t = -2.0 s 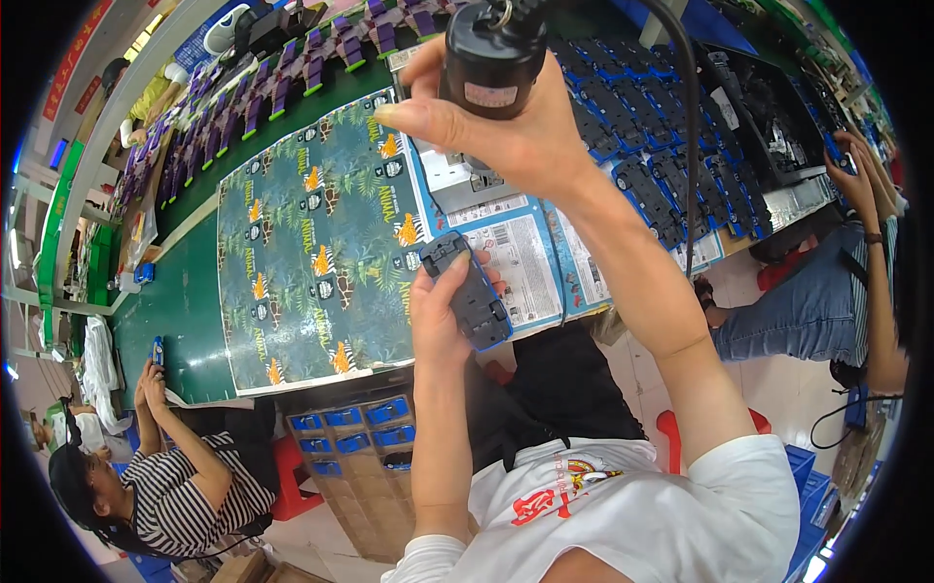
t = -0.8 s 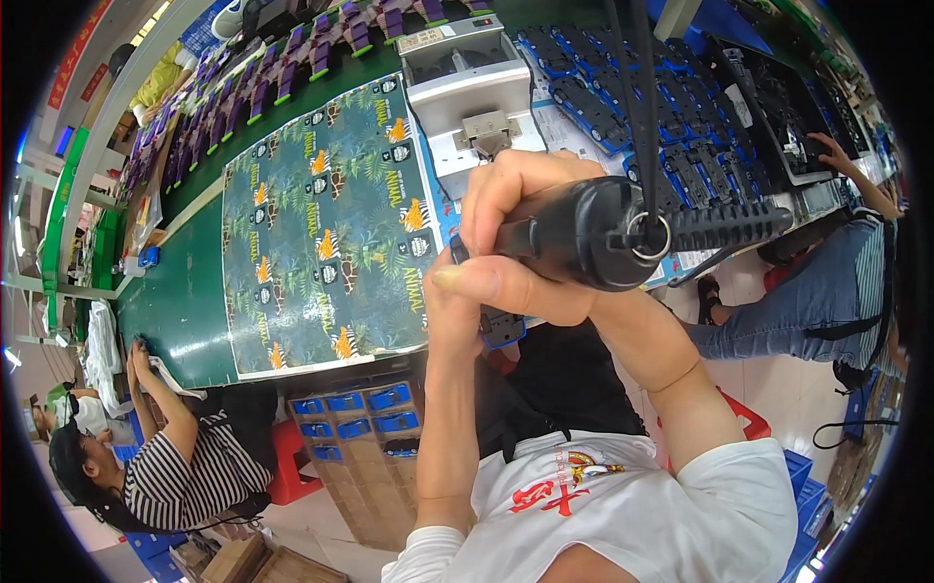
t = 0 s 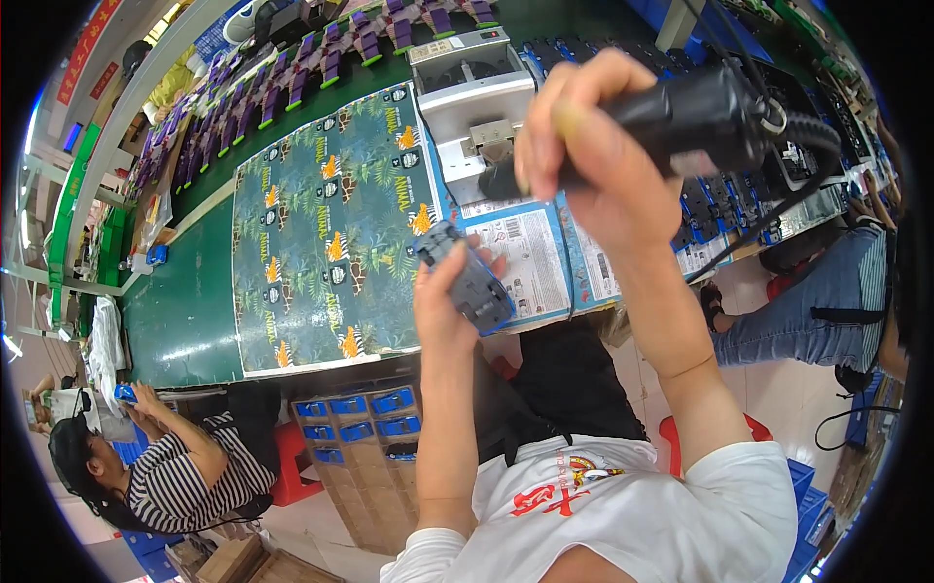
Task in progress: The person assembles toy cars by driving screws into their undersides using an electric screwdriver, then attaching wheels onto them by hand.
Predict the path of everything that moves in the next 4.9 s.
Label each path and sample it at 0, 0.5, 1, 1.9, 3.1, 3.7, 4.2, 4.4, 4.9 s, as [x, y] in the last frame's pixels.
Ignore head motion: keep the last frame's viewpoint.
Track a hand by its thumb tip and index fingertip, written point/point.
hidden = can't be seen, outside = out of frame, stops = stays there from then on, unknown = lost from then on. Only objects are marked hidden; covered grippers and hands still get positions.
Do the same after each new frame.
black electric screwdriver: [649, 134] [514, 65] [610, 224] [600, 229] [489, 48] [599, 225] [573, 265] stops
blue toy car with black underside: [466, 280] [450, 271] stops
right hand: [551, 130]/[553, 129] [415, 98]/[456, 115] [551, 247]/[545, 238] [537, 290]/[530, 254] [400, 87]/[435, 101] [538, 263]/[533, 243] [496, 341]/[513, 297] [491, 351]/[510, 302] [496, 344]/[515, 303]

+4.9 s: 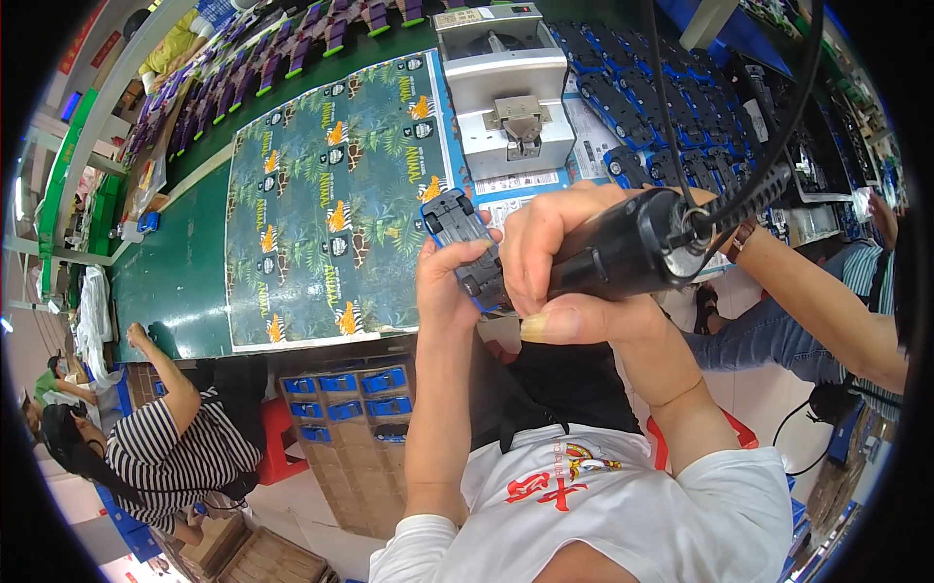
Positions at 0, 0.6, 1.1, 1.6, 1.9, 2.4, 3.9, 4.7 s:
black electric screwdriver: [610, 251] [700, 295] [755, 315] [705, 263] [691, 246] [691, 247] [694, 250] [687, 246]
blue toy car with black underside: [467, 251] [293, 249] [232, 251] [250, 242] [331, 276] [377, 263] [387, 261] [389, 273]
left hand: [475, 250]/[465, 205] [332, 279]/[300, 209] [496, 238]/[484, 219] [242, 258]/[247, 228] [301, 292]/[331, 221] [309, 239]/[380, 218] [324, 239]/[379, 218] [392, 282]/[374, 220]
right hand: [531, 331]/[549, 287] [701, 350]/[686, 295] [738, 366]/[731, 318] [647, 280]/[660, 260] [631, 235]/[649, 226] stops

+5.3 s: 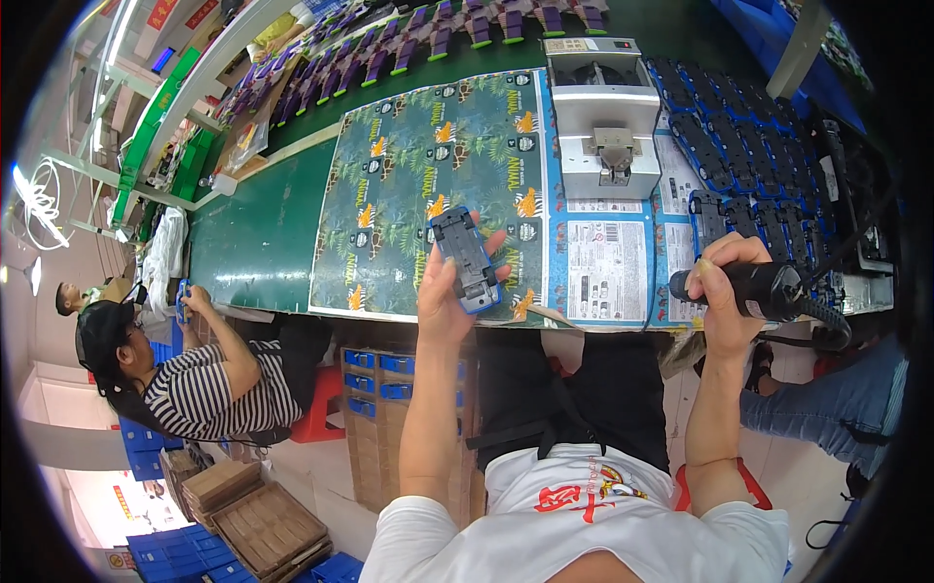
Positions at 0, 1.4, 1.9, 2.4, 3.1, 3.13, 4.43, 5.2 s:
black electric screwdriver: [749, 289] [743, 219] stops
blue toy car with black underside: [466, 259] [511, 276] [522, 283] [496, 283] [491, 292] [491, 292] [496, 301] [503, 302]
left hand: [460, 267]/[456, 217] [475, 268]/[470, 223] [488, 269]/[493, 224] [458, 289]/[446, 246] [466, 316]/[426, 272] [465, 315]/[427, 270] [452, 306]/[485, 272] [470, 294]/[489, 273]
right hand: [702, 267]/[715, 261] [525, 323]/[546, 279] [543, 311]/[555, 283] [536, 343]/[543, 326] [532, 347]/[540, 333] [531, 347]/[540, 333] [518, 339]/[522, 331] [529, 333]/[525, 326]

